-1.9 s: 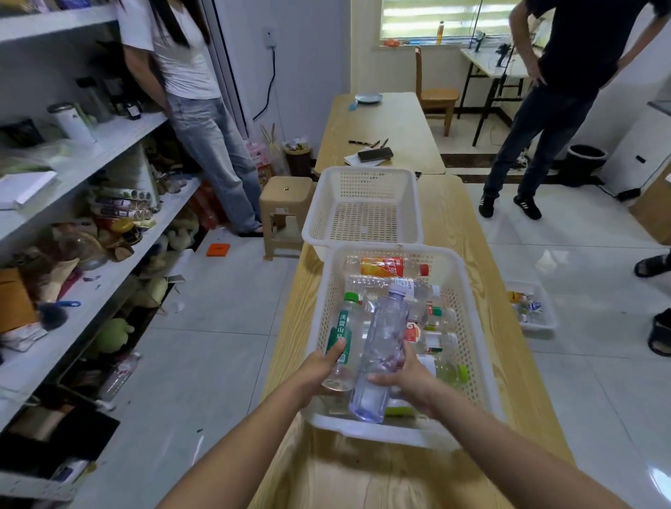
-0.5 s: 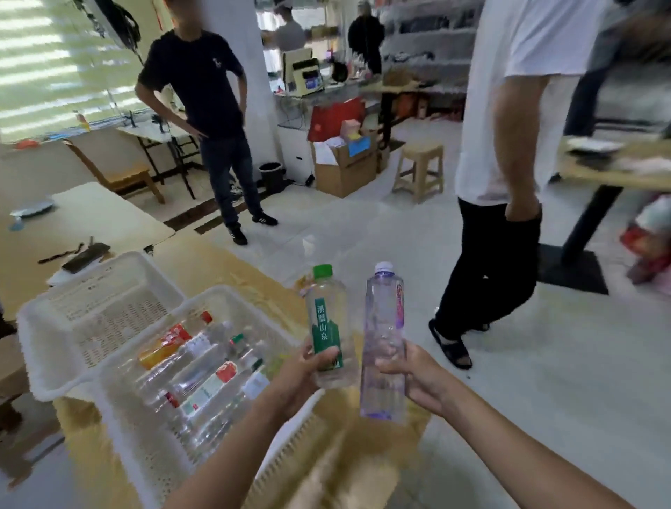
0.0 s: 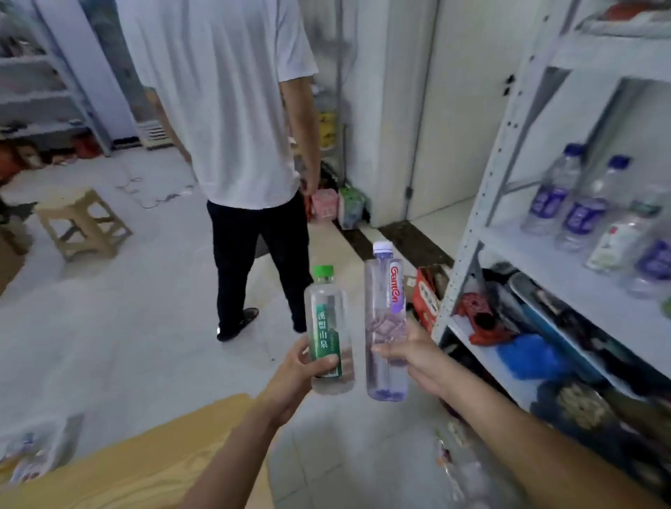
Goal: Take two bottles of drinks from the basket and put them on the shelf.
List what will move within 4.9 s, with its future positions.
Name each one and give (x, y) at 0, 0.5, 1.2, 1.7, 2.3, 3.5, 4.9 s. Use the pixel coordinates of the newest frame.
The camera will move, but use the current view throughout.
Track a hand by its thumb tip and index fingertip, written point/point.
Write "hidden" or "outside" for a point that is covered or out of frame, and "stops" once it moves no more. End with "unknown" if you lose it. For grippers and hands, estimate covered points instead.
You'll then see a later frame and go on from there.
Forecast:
clear bottle with green cap and green label: (328, 331) (643, 394) outside hidden hidden hidden hidden
tall purple-tinted Ganten water bottle: (386, 322) outside hidden hidden hidden hidden hidden
left hand: (340, 365)/(332, 345) (654, 450)/(632, 404) outside unknown
right hand: (370, 352)/(373, 318) outside outside unknown

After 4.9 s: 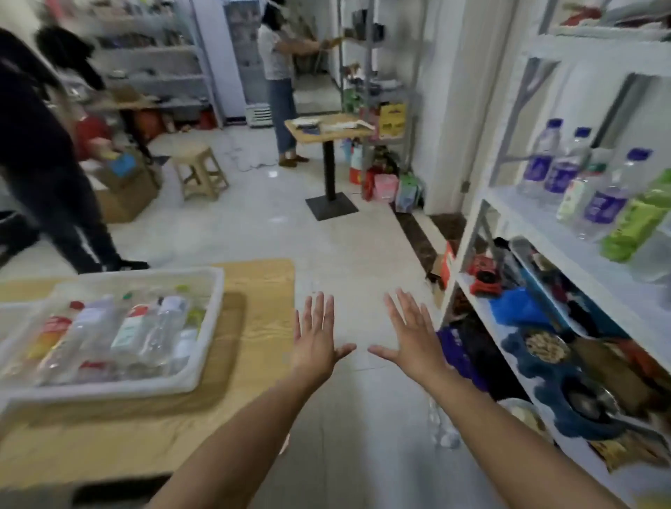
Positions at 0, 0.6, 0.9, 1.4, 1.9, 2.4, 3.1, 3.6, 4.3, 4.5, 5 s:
tea bottle with cream label and green neck band: hidden (120, 320) (120, 320) (120, 320) (120, 320) (124, 321) (125, 332) (125, 305) (315, 299) (438, 370) outside
water bottle with lime cap and pale label: (166, 327) (166, 327) (166, 327) (166, 327) (174, 322) (174, 319) (175, 320) (160, 303) (338, 341) (507, 464) outside
left hand: (354, 338)/(327, 293) (209, 337)/(155, 325) (155, 339)/(96, 333) (122, 327)/(92, 325) (119, 336)/(93, 331) (135, 320)/(106, 313) (127, 333)/(123, 338) (121, 316)/(128, 315) (303, 342)/(300, 330) (420, 429)/(431, 412) outside
right hand: (367, 342)/(390, 288) (217, 319)/(222, 269) (164, 330)/(172, 281) (145, 325)/(188, 306) (164, 333)/(182, 332) (158, 333)/(181, 330) (154, 334)/(187, 330) (147, 321)/(159, 316) (314, 350)/(332, 343) (474, 449)/(484, 450) outside

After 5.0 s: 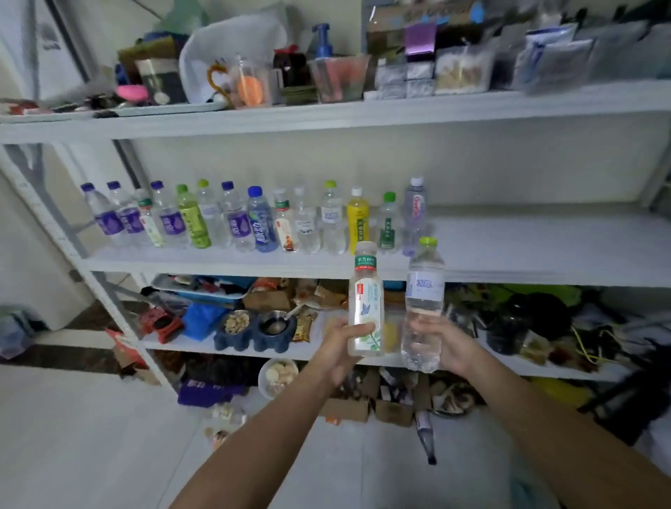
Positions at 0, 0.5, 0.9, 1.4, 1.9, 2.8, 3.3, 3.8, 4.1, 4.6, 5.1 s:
tea bottle with cream label and green neck band: (365, 299) (426, 260) (445, 254) (452, 230) (447, 228) (447, 226) (439, 224) (439, 222) (438, 223) (438, 223) hidden
water bottle with lime cap and pale label: (424, 304) (479, 268) (496, 260) (493, 222) (488, 219) (483, 221) (473, 219) (470, 219) (469, 218) (469, 218) hidden
left hand: (379, 331)/(375, 320) (429, 285)/(421, 278) (449, 284)/(441, 268) (456, 256)/(442, 241) (455, 252)/(439, 239) (456, 249)/(438, 239) (448, 244)/(432, 237) (448, 243)/(432, 236) (448, 245)/(431, 250) (385, 307)/(359, 279) (135, 496)/(48, 494)
right hand: (408, 329)/(404, 318) (457, 288)/(460, 283) (474, 275)/(480, 273) (475, 245)/(476, 233) (482, 243)/(474, 231) (470, 252)/(477, 235) (467, 252)/(469, 231) (464, 250)/(466, 230) (469, 256)/(480, 237) (418, 312)/(423, 277) (179, 464)/(165, 390)

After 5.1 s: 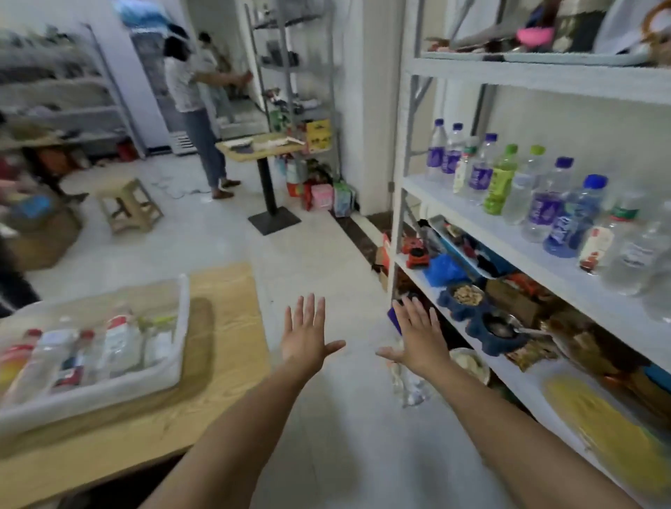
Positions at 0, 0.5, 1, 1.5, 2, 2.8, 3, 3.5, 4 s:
water bottle with white cap and white label: (42, 363) (42, 363) (42, 363) (42, 363) (53, 351) (76, 356) (93, 355) (123, 340) (171, 273)
tea bottle with white floral label and green neck band: (121, 341) (121, 341) (121, 341) (124, 334) (125, 341) (140, 340) (145, 338) (154, 326) (211, 261)
left hand: (343, 336)/(319, 294) (202, 347)/(159, 321) (135, 342)/(83, 331) (64, 352)/(17, 348) (56, 355)/(28, 351) (83, 350)/(49, 356) (96, 351)/(69, 354) (125, 337)/(111, 340) (174, 285)/(171, 274)
right hand: (371, 345)/(395, 296) (228, 335)/(235, 286) (162, 325)/(162, 283) (103, 337)/(132, 308) (96, 356)/(138, 331) (108, 339)/(138, 347) (111, 343)/(155, 336) (121, 331)/(149, 327) (187, 274)/(208, 263)

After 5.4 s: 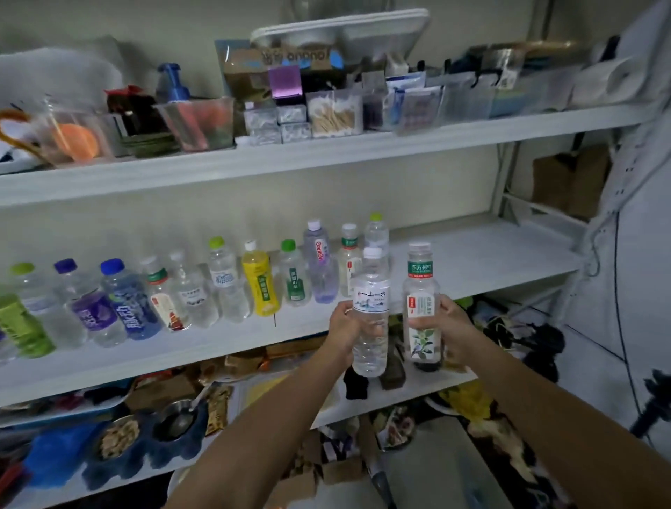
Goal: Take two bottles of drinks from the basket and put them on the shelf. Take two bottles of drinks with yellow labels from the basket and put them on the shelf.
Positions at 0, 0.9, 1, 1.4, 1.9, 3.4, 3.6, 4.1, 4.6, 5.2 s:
water bottle with white cap and white label: (370, 312) (420, 255) (421, 251) (417, 249) (413, 249) (408, 245) (408, 245) hidden hidden hidden
tea bottle with white floral label and green neck band: (421, 306) (455, 249) (452, 247) (441, 255) (433, 256) (430, 255) (430, 255) hidden hidden hidden
left hand: (380, 337)/(366, 306) (425, 274)/(412, 252) (426, 271)/(412, 249) (425, 269)/(407, 248) (431, 278)/(407, 260) (386, 352)/(360, 308) (301, 412)/(263, 367) outside unknown
right hand: (407, 326)/(417, 303) (444, 263)/(452, 245) (445, 263)/(450, 242) (440, 270)/(438, 250) (440, 277)/(436, 254) (416, 338)/(414, 309) (336, 378)/(332, 348) outside unknown

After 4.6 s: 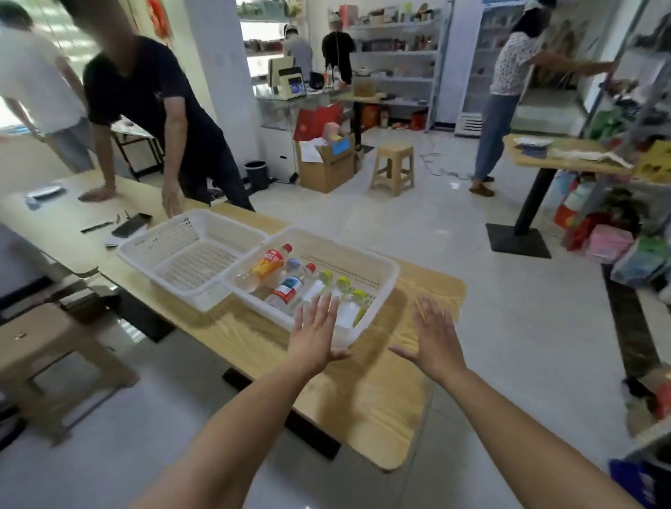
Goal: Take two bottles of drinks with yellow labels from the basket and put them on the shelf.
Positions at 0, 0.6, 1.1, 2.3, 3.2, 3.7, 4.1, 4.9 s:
yellow-label jasmine tea bottle: (333, 298) (333, 298) (333, 298) (333, 298) (336, 298) (334, 272) (378, 269) outside
yellow-label jasmine tea bottle: (350, 314) (350, 314) (350, 314) (347, 319) (348, 318) (343, 291) (389, 277) outside
left hand: (354, 347)/(333, 293) (319, 313)/(301, 279) (319, 318)/(330, 289) (291, 281)/(304, 275) (327, 316)/(325, 290) (313, 284)/(330, 279) (350, 285)/(379, 280) outside
right hand: (387, 340)/(413, 298) (337, 304)/(356, 272) (342, 303)/(352, 294) (337, 328)/(359, 312) (324, 322)/(356, 316) (330, 294)/(349, 288) (372, 287)/(390, 278) outside

